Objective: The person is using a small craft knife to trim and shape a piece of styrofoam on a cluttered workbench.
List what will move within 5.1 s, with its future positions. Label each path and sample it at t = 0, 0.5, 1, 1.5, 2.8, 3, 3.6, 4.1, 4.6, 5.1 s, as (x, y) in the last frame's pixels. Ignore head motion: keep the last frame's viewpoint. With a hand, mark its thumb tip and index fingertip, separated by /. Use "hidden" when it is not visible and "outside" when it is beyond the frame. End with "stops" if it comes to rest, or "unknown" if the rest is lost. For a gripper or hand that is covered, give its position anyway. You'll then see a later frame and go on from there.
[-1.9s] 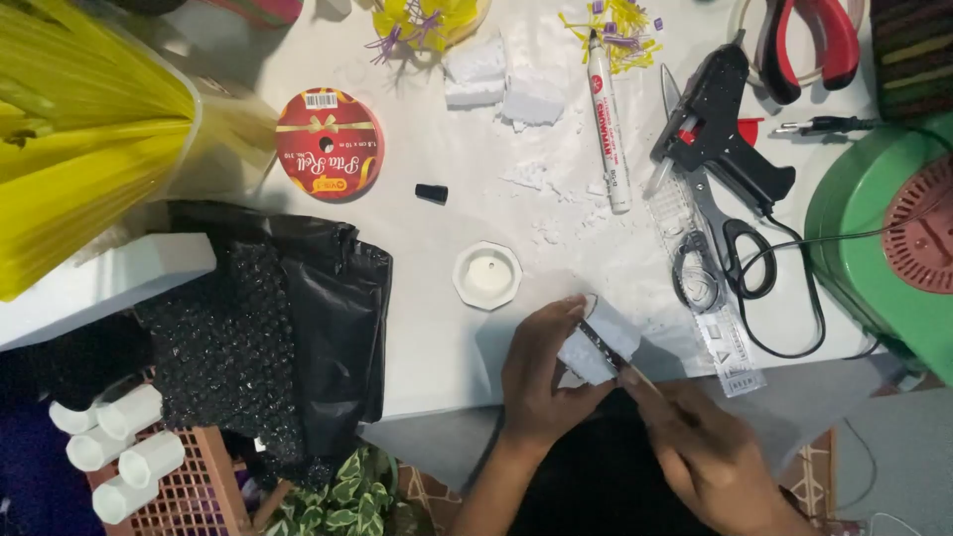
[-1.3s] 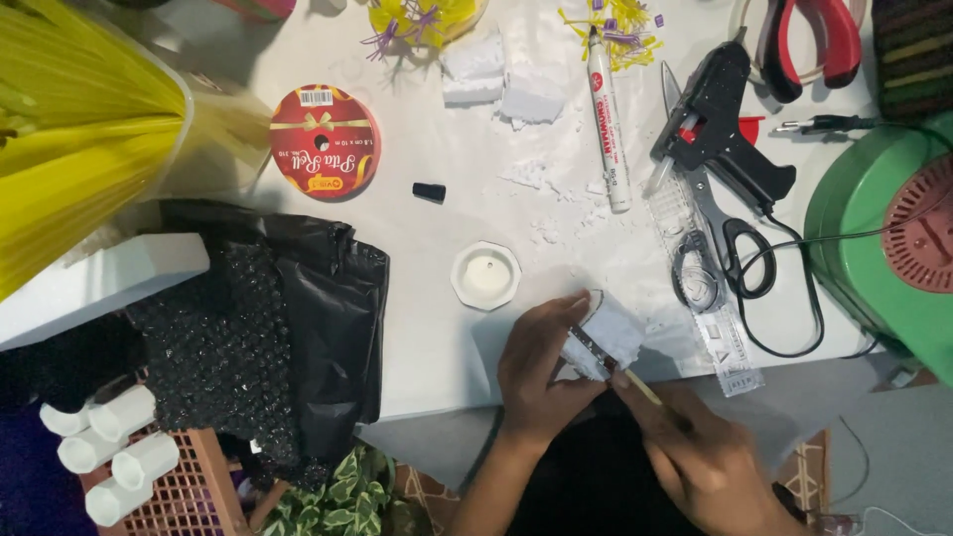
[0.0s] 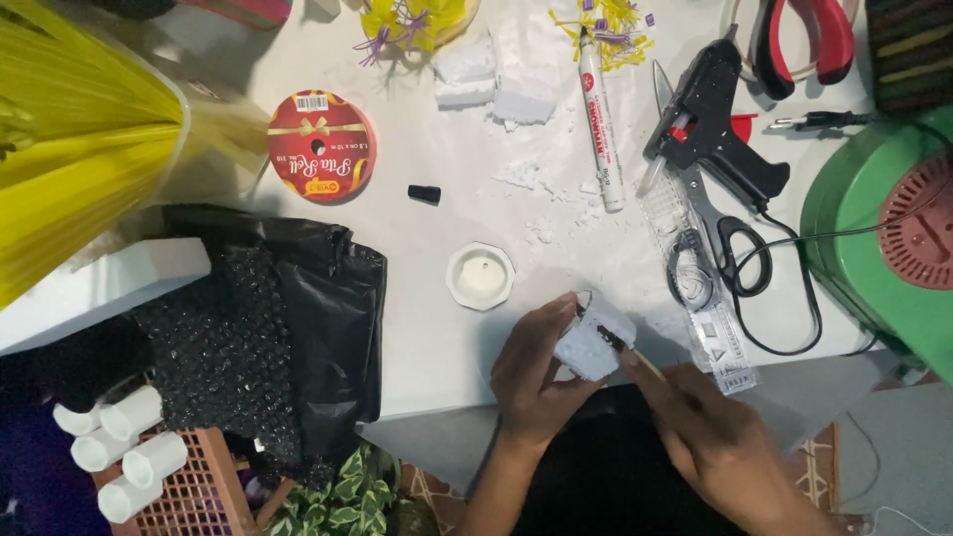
white styrofoam block: (594, 338) (594, 339) (591, 340) (588, 337) (576, 328) stops
small craft knife: (634, 354) (631, 359) (629, 357) (626, 349) (619, 358) (618, 357) (618, 361) (609, 352) (620, 365) (616, 360)
left hand: (614, 361)/(571, 312) (614, 369)/(568, 314) (607, 362)/(565, 315) (609, 355)/(563, 312) (592, 348)/(548, 311) (590, 345)/(547, 312) (588, 343)/(547, 313) (593, 351)/(546, 314) (588, 341)/(544, 307) (595, 346)/(547, 313)
right hand: (660, 411)/(634, 361) (660, 413)/(633, 364) (668, 423)/(640, 368) (665, 406)/(632, 351) (649, 404)/(617, 366) (646, 407)/(612, 362) (646, 413)/(619, 365) (638, 398)/(607, 352) (650, 416)/(632, 380) (632, 404)/(620, 355)

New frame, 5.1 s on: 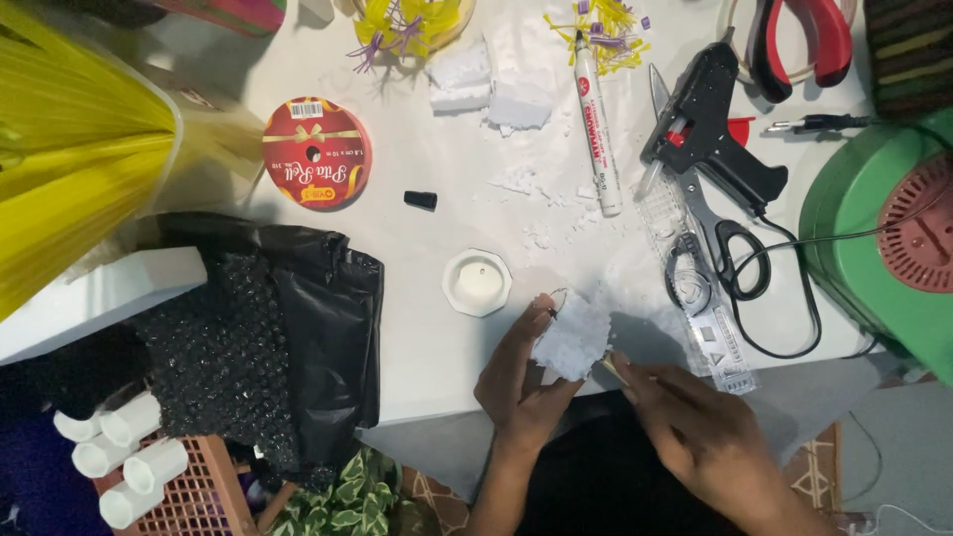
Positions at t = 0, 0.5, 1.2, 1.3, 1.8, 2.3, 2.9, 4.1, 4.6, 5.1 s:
white styrofoam block: (570, 337) (568, 339) (568, 336) (569, 337) (577, 345) (593, 348) (580, 350) (585, 348) (583, 341) (578, 339)
small craft knife: (614, 366) (616, 376) (607, 360) (609, 360) (626, 380) (639, 395) hidden (629, 338) (605, 377) (603, 368)
thin styrofoam offcut: hidden hidden hidden hidden (608, 355) (629, 369) (618, 369) (607, 239) stops
left hand: (592, 352)/(544, 320) (587, 348)/(542, 319) (586, 343)/(537, 312) (588, 344)/(540, 315) (569, 343)/(568, 330) (604, 363)/(590, 355) (597, 400)/(577, 348) (587, 360)/(563, 338) (580, 360)/(567, 323) (580, 365)/(560, 321)
right hand: (630, 410)/(618, 361) (641, 422)/(624, 375) (627, 400)/(615, 357) (629, 401)/(617, 360) (635, 398)/(627, 377) (638, 401)/(641, 395) (632, 388)/(633, 384) (655, 385)/(645, 355) (636, 407)/(621, 383) (627, 400)/(617, 373)

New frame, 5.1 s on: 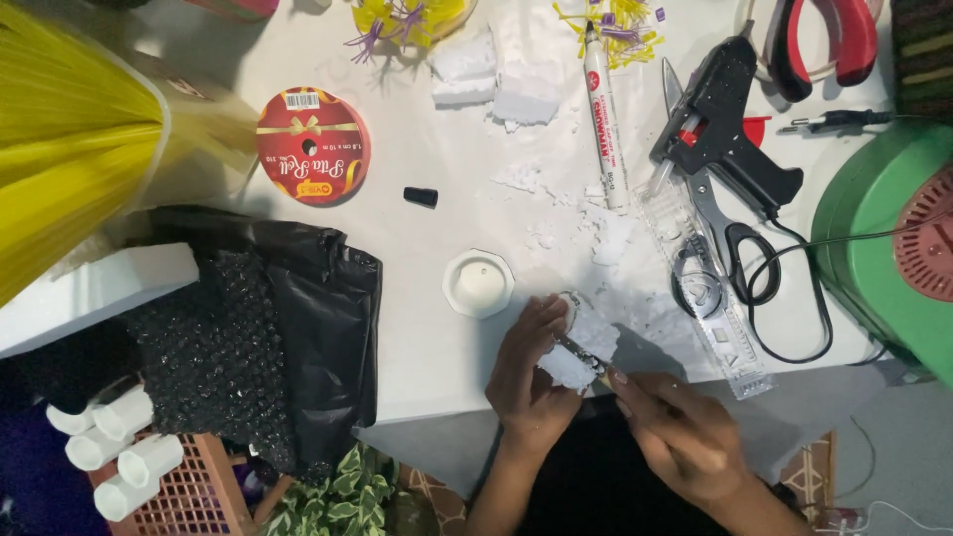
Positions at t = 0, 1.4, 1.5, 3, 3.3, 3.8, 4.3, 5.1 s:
small craft knife: (603, 371) (641, 377) (640, 374) (617, 384) (615, 381) (612, 376) (614, 377) (618, 369)
left hand: (581, 371)/(561, 325) (597, 346)/(547, 313) (598, 349)/(548, 315) (600, 347)/(556, 320) (585, 347)/(557, 320) (586, 354)/(555, 320) (585, 344)/(553, 321) (594, 342)/(551, 318)
right hand: (627, 404)/(618, 377) (658, 417)/(637, 376) (658, 410)/(640, 432) (639, 411)/(629, 383) (633, 403)/(622, 388) (626, 401)/(619, 373) (633, 404)/(623, 377) (632, 392)/(630, 370)

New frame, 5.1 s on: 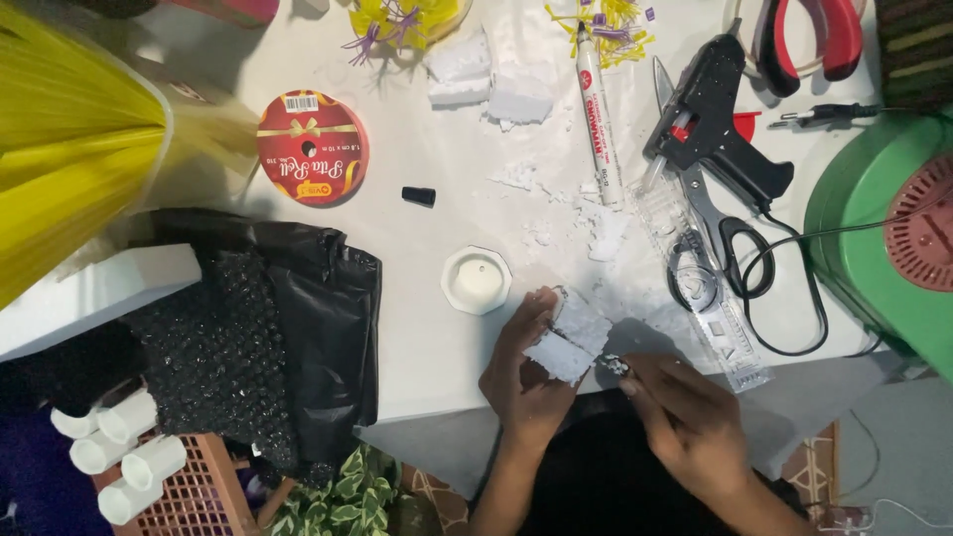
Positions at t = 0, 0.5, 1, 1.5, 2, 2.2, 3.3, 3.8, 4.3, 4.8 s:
white styrofoam block: (567, 337) (566, 336) (595, 363) (626, 385) (618, 376) (615, 378) (595, 362) (585, 357) (583, 351) (580, 346)
small craft knife: (614, 365) (612, 366) (637, 391) (647, 406) (656, 419) (650, 413) (636, 388) (624, 378) stops
left hand: (589, 337)/(546, 313) (588, 339)/(546, 316) (599, 392)/(575, 366) (627, 406)/(620, 403) (616, 393)/(607, 392) (614, 385)/(602, 390) (590, 377)/(580, 371) (582, 389)/(569, 362) (590, 379)/(569, 332) (586, 358)/(564, 325)
right hand: (628, 387)/(626, 365) (628, 388)/(619, 367) (643, 399)/(637, 376) (663, 417)/(663, 405) (660, 419)/(654, 406) (650, 417)/(651, 404) (635, 393)/(632, 373) (622, 386)/(615, 373) (628, 398)/(621, 411) (630, 393)/(617, 393)

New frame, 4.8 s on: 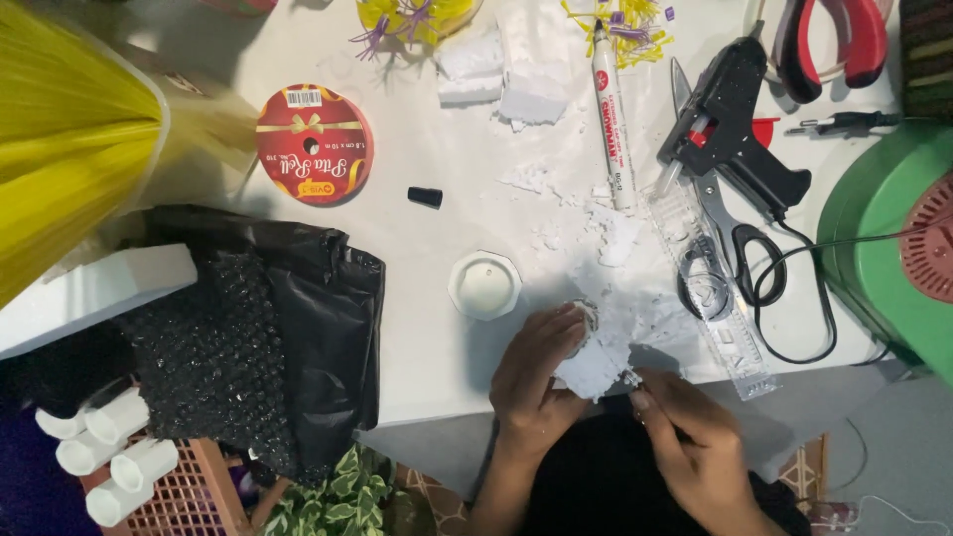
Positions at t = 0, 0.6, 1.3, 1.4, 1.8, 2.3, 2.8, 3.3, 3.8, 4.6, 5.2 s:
white styrofoam block: (593, 353) (593, 354) (590, 351) (589, 351) (588, 351) (582, 347) (583, 346) (598, 354) (616, 348) (605, 344) (602, 343)
small craft knife: (631, 380) (627, 366) (624, 357) (623, 355) (622, 353) (628, 362) (620, 353) (642, 365) (650, 373) (641, 368) (638, 358)
left hand: (599, 365)/(577, 331) (600, 366)/(578, 330) (597, 359)/(572, 328) (595, 358)/(573, 328) (593, 354)/(568, 325) (598, 359)/(563, 323) (586, 351)/(567, 322) (573, 375)/(574, 323) (620, 365)/(594, 321) (610, 366)/(585, 320) (615, 368)/(582, 321)
right hand: (640, 399)/(626, 398) (634, 384)/(622, 354) (633, 374)/(609, 349) (631, 372)/(606, 351) (632, 374)/(612, 344) (643, 384)/(619, 355) (632, 367)/(610, 342) (647, 378)/(632, 371) (647, 387)/(642, 379) (645, 386)/(643, 361) (644, 375)/(636, 367)

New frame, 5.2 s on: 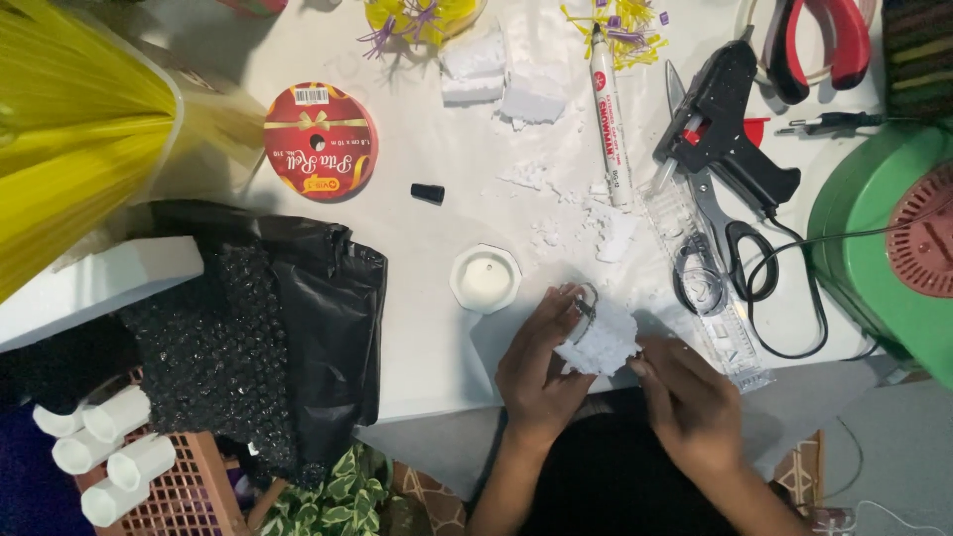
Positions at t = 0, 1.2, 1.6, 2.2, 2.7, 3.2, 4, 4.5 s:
small craft knife: (634, 351) (635, 351) (637, 353) (648, 370) (644, 364) (642, 360) (642, 356) (646, 367)
left hand: (611, 358)/(579, 312) (605, 349)/(580, 311) (608, 347)/(582, 312) (604, 342)/(597, 300) (581, 351)/(589, 299) (598, 333)/(586, 301) stops
right hand: (641, 368)/(632, 360) (638, 366)/(638, 363) (639, 368)/(635, 359) (651, 377)/(657, 359) (648, 373)/(651, 358) (648, 374)/(650, 356) (647, 366)/(643, 351) (649, 380)/(650, 363)

